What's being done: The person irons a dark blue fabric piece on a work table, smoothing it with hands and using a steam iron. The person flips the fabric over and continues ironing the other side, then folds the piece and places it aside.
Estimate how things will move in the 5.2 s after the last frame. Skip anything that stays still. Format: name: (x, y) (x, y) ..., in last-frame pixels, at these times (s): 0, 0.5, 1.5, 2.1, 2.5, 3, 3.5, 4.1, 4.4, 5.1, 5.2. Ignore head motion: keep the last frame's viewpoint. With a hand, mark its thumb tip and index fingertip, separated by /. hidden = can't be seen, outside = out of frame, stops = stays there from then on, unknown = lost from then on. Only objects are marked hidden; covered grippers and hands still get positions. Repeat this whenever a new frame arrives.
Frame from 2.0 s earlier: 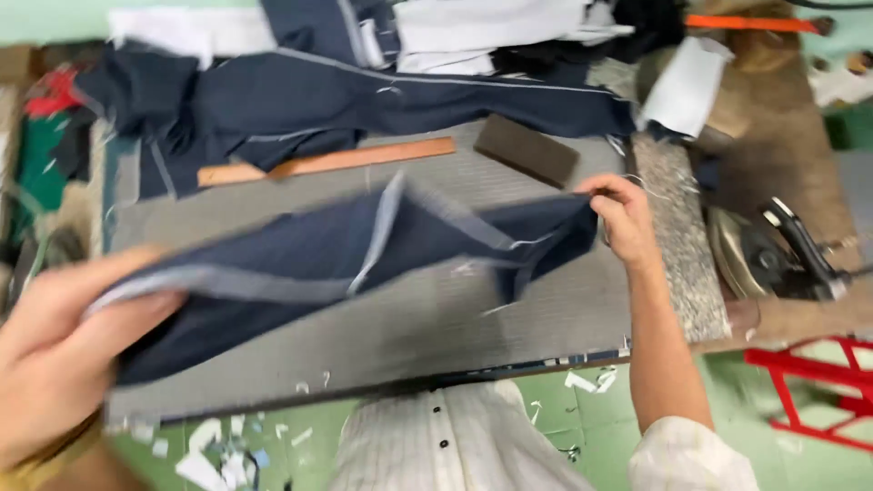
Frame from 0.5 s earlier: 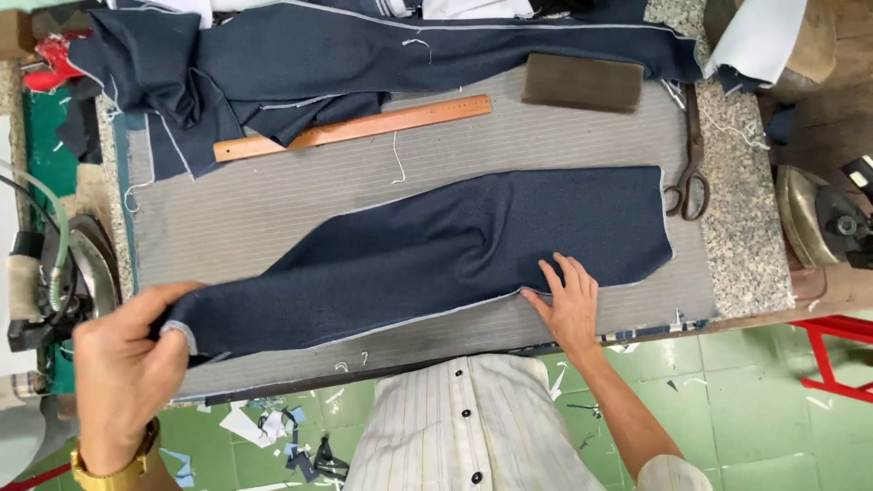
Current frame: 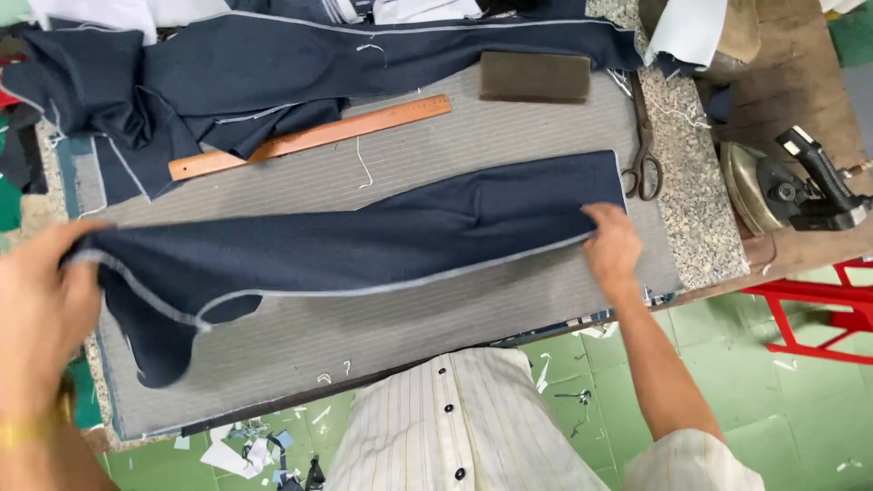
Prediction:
dark blue trouser fabric panel: (362, 245) (300, 193) (384, 236) (384, 228) (383, 233) (363, 243) (347, 247) (335, 247) (336, 254) stops
left hand: (81, 271)/(105, 230) (6, 292)/(17, 269) (230, 308)/(208, 292) (161, 269)/(143, 294) (133, 297)/(136, 307) (91, 323)/(92, 335) (203, 336)/(197, 363) (204, 369)/(192, 371) (251, 337)/(213, 338) (372, 279)/(343, 259) (373, 280)/(343, 259)
right hand: (606, 233)/(579, 210) (662, 139)/(659, 114) (615, 172)/(625, 154) (592, 206)/(619, 191) (607, 205)/(619, 209) (618, 211)/(631, 201) (613, 227)/(632, 221) (615, 237)/(628, 222) (621, 203)/(645, 185) (594, 223)/(600, 186) (641, 205)/(659, 176)

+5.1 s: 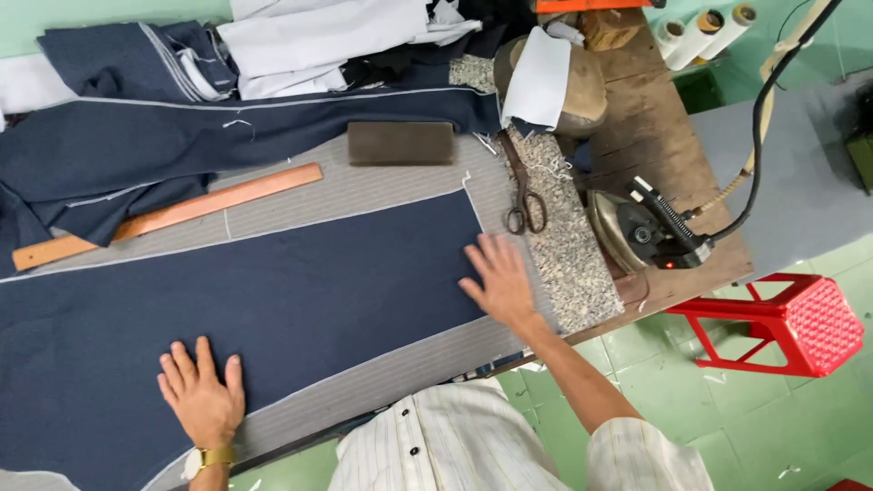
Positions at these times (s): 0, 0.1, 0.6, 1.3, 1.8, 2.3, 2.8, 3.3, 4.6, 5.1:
steam iron with black handle: (644, 232) (644, 232) (647, 225) (537, 283) (231, 329) (108, 317) (283, 285) (503, 228) (367, 333) (528, 281)
left hand: (234, 359)/(201, 340) (235, 359)/(201, 340) (235, 355)/(200, 338) (227, 357)/(195, 340) (75, 435)/(34, 426) (73, 435)/(32, 423) (68, 438)/(37, 421) stops
right hand: (461, 281)/(464, 243) (505, 259)/(517, 231) (629, 203)/(639, 180) (477, 278)/(504, 260) (67, 381)/(97, 348) outside (162, 281)/(198, 271) (449, 186)/(476, 201) (271, 333)/(301, 328) (474, 243)/(500, 259)

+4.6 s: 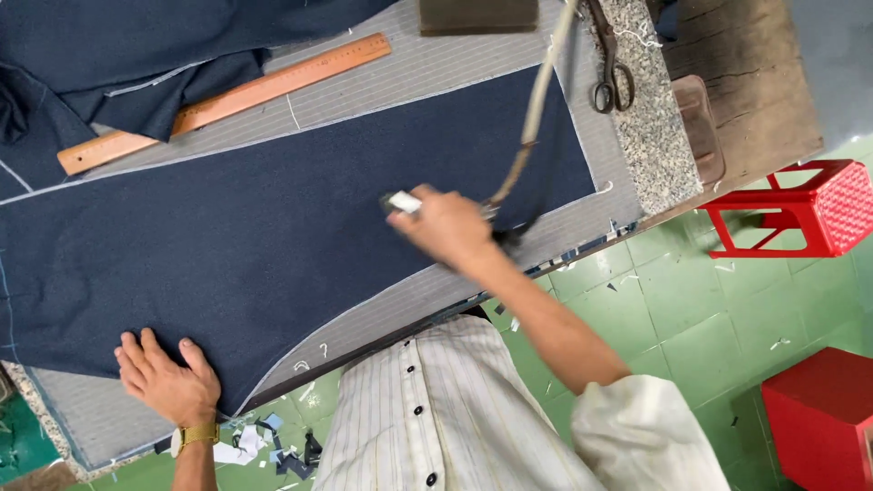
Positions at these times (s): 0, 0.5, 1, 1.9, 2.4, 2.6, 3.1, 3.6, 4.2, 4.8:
steam iron with black handle: (443, 232) (603, 168) (482, 199) (282, 300) (298, 331) (285, 296) (166, 256) (125, 281) (292, 339) (543, 192)
left hand: (184, 340)/(146, 331) (184, 343)/(144, 332) (184, 343)/(145, 333) (175, 363)/(147, 353) (134, 358)/(109, 379) (114, 371)/(113, 384) (121, 378)/(106, 388) (111, 383)/(99, 393) (121, 377)/(102, 386) (122, 378)/(105, 388)
right hand: (388, 222)/(412, 218) (581, 119)/(602, 138) (436, 201)/(454, 187) (229, 341)/(250, 305) (242, 348)/(268, 313) (222, 302)/(249, 269) (80, 265)/(117, 230) (32, 305)/(67, 263) (233, 374)/(249, 352) (517, 153)/(537, 151)

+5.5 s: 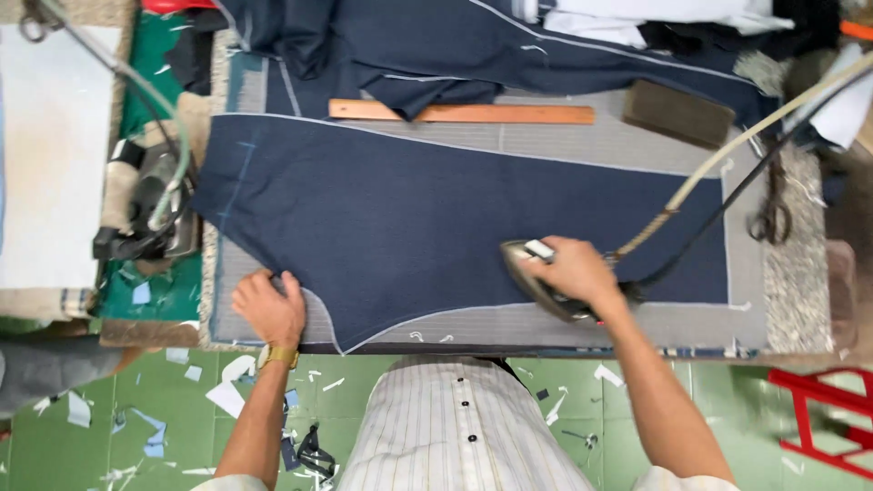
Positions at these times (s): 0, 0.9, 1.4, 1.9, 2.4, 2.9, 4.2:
steam iron with black handle: (559, 280) (331, 161) (332, 165) (384, 249) (570, 232) (722, 265) outside
left hand: (285, 275)/(268, 275) (282, 274)/(267, 275) (282, 272)/(270, 273) (286, 274)/(271, 274) (288, 275)/(274, 272) (482, 262)/(463, 245) (477, 263)/(455, 244)
right hand: (526, 259)/(542, 247) (275, 146)/(303, 140) (276, 165)/(303, 154) (328, 251)/(341, 237) (548, 194)/(567, 199) (719, 218)/(732, 230) outside

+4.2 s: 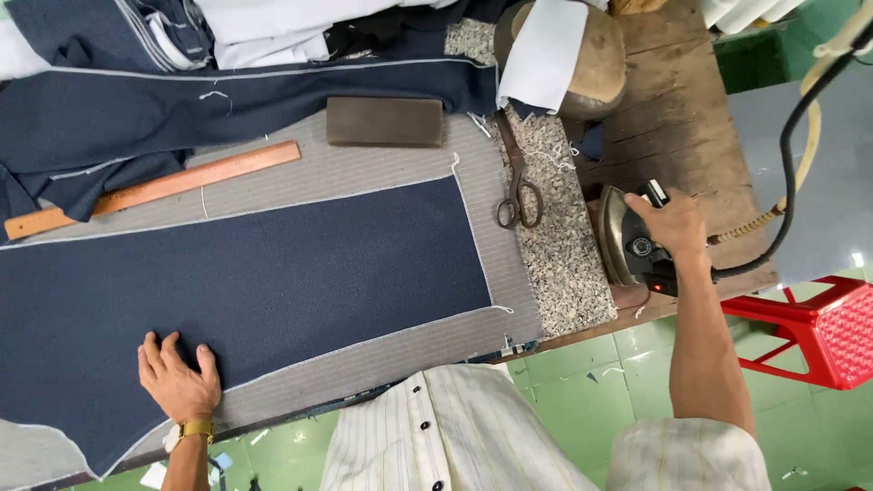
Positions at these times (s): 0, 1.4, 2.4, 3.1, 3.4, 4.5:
steam iron with black handle: (641, 241) (650, 243) (398, 332) (414, 220) (468, 218) (318, 329)
left hand: (203, 348)/(174, 335) (375, 282)/(357, 265) (223, 276)/(193, 254) (210, 280)/(186, 256) stops
right hand: (628, 197)/(670, 195) (643, 224)/(664, 210) (348, 332)/(392, 304) (375, 192)/(408, 194) (456, 168)/(480, 184) (259, 328)/(298, 314)

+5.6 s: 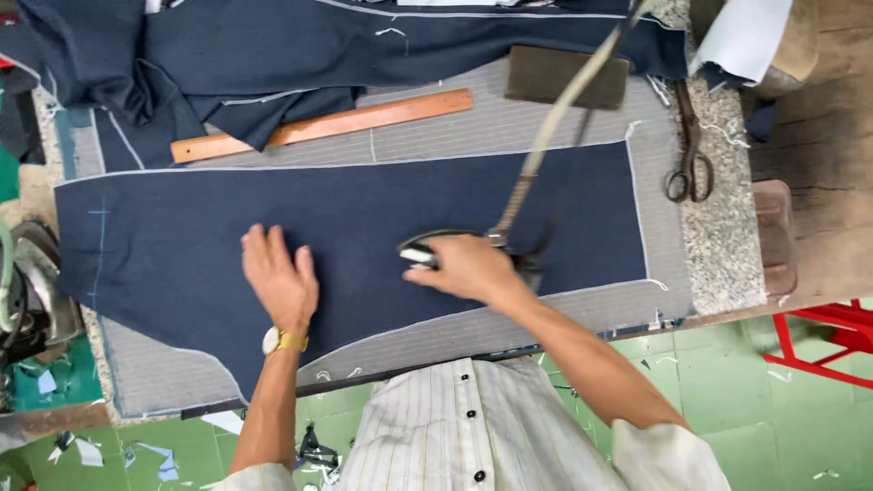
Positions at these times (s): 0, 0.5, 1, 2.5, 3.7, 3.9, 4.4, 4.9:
steam iron with black handle: (464, 263) (334, 214) (488, 198) (401, 319) (857, 249) (847, 232) (852, 226) (852, 226)
left hand: (308, 248)/(283, 226) (275, 280)/(240, 264) (278, 280)/(244, 261) (278, 278)/(245, 260) (436, 261)/(402, 244) (441, 264)/(405, 248) (484, 303)/(468, 296) (483, 302)/(464, 296)
right hand: (408, 272)/(427, 251) (274, 222)/(302, 211) (446, 166)/(464, 172) (349, 352)/(371, 331) (842, 207)/(843, 231) (839, 185)/(840, 212) (851, 165)/outside (698, 179)/(700, 156)

